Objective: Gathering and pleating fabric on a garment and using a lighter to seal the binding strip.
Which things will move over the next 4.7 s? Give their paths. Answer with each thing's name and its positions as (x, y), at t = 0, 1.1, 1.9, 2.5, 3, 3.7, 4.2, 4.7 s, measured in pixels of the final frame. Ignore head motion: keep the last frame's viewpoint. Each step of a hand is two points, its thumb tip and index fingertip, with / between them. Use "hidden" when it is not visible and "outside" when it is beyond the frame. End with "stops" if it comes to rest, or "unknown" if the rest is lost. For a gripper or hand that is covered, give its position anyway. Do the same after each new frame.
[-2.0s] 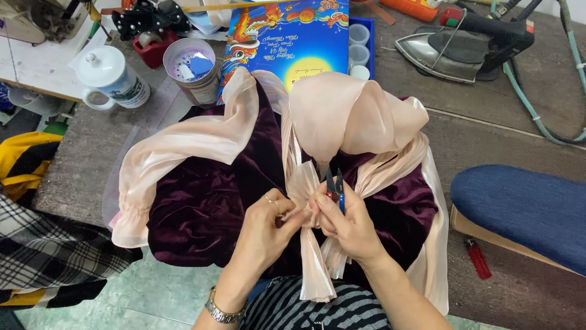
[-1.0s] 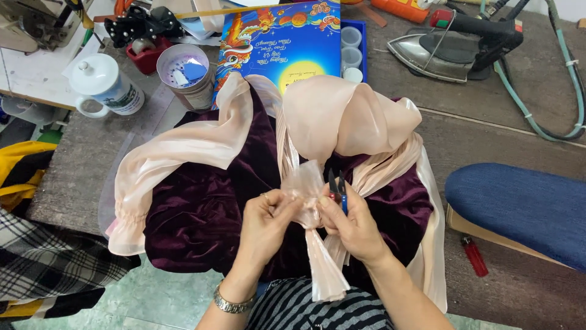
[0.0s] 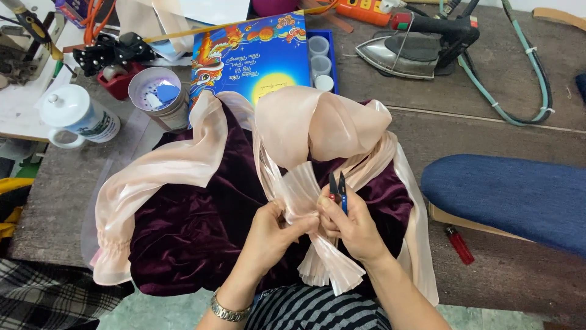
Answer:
red and blue thread snips: (339, 195) (330, 201) (344, 196) (335, 198) (338, 197) (338, 202) (346, 198) (374, 180)
peach pleated fabric bow: (307, 211) (300, 212) (294, 214) (296, 213) (296, 216) (302, 216) (300, 216) (300, 208)
left hand: (317, 219)/(313, 216) (310, 217)/(300, 208) (292, 201)/(284, 209) (289, 199)/(285, 212) (283, 202)/(276, 220) (290, 208)/(282, 228) (284, 205)/(287, 216) (277, 197)/(280, 206)
right hand: (322, 200)/(323, 210) (315, 205)/(312, 210) (319, 199)/(317, 193) (308, 205)/(308, 197) (313, 202)/(312, 198) (317, 203)/(312, 195) (327, 203)/(321, 201) (352, 187)/(351, 188)

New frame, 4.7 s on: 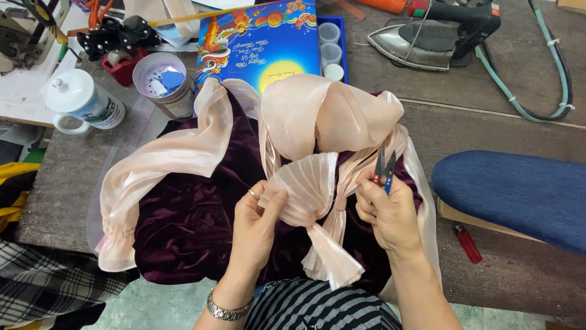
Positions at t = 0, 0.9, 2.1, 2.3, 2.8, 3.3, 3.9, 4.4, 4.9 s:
red and blue thread snips: (384, 175) (339, 209) (365, 181) (362, 184) (367, 182) (382, 177) (381, 185) (343, 232) (339, 208)
peach pleated fabric bow: (307, 202) (309, 207) (308, 200) (317, 198) (330, 222) (336, 212) (339, 206) (323, 203) (320, 222)
left hand: (283, 191)/(286, 199) (302, 193)/(305, 203) (263, 189)/(256, 165) (303, 205)/(325, 193) (320, 213)/(334, 215) (328, 201)/(331, 201) (328, 195)/(332, 199) (316, 182)/(321, 182) (313, 186)/(321, 183)
right hand: (361, 182)/(360, 183) (310, 205)/(306, 196) (340, 193)/(334, 191) (337, 196)/(331, 193) (342, 195)/(336, 193) (360, 178)/(350, 173) (353, 185)/(354, 179) (315, 231)/(312, 227) (326, 209)/(327, 201)

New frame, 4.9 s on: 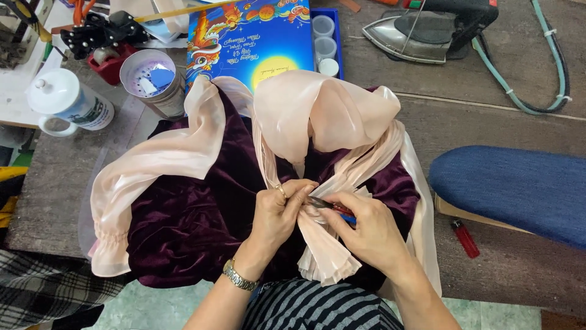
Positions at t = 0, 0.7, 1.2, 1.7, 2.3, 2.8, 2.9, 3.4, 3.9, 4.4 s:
red and blue thread snips: (335, 210) (333, 213) (347, 195) (401, 196) (428, 202) (517, 205) (515, 215) (581, 216) (570, 194) (573, 205)
peach pleated fabric bow: (317, 225) (317, 227) (323, 227) (335, 225) (338, 227) (339, 228) (340, 228) (339, 229) (338, 229) (341, 236)
white thread scrap: hidden hidden hidden hidden (386, 195) (502, 177) (502, 183) (511, 197) stops
left hand: (309, 188)/(316, 184) (312, 188)/(320, 186) (323, 194)/(331, 198) (325, 201)/(327, 193) (323, 200)/(327, 192) (328, 201)/(330, 196) (329, 200)/(331, 196) (330, 200)/(330, 196) (340, 214)/(330, 205) (343, 218)/(316, 224)
right hand: (322, 212)/(324, 203) (319, 209)/(316, 206) (321, 204)/(315, 196) (365, 198)/(367, 192) (389, 198)/(394, 197) (510, 201)/(516, 180) (508, 217)/(517, 188) (534, 212)/(546, 194) (556, 190)/(575, 174) (460, 249)/(468, 228)

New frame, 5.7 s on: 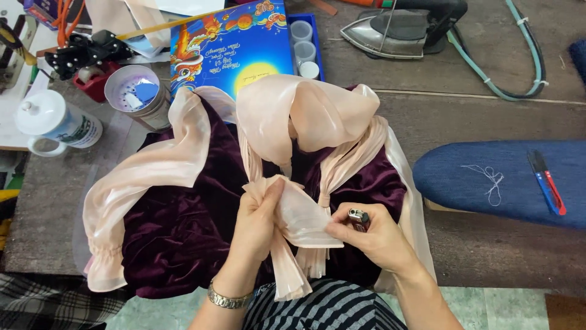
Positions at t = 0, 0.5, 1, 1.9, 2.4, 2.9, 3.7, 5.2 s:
red lighter: (359, 219) (348, 229) (336, 225) (360, 232) (339, 233) (338, 233) (339, 213) (350, 199)
peach pleated fabric bow: (295, 220) (297, 230) (295, 229) (299, 234) (298, 236) (298, 237) (298, 243) (302, 231)
left hand: (280, 178)/(301, 190) (304, 193)/(279, 219) (298, 188)/(285, 207) (302, 199)/(301, 201) (302, 199)/(298, 210) (301, 202)/(298, 211) (304, 208)/(303, 210) (292, 214)/(287, 222)
right hand: (325, 226)/(331, 233) (320, 233)/(324, 234) (322, 234)/(313, 232) (351, 206)/(347, 235) (324, 241)/(346, 245) (324, 242)/(341, 247) (322, 224)/(346, 225) (323, 209)/(324, 211)

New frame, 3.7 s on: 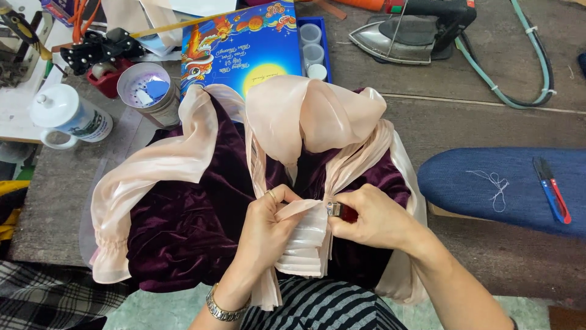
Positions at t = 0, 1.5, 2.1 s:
red lighter: (342, 212) (353, 199) (310, 250)
peach pleated fabric bow: (300, 240) (305, 229) (286, 235)
left hand: (308, 206)/(307, 208) (296, 212)/(291, 220) (278, 177)/(274, 198)
right hand: (325, 223)/(349, 225) (326, 208)/(327, 211) (291, 246)/(304, 254)

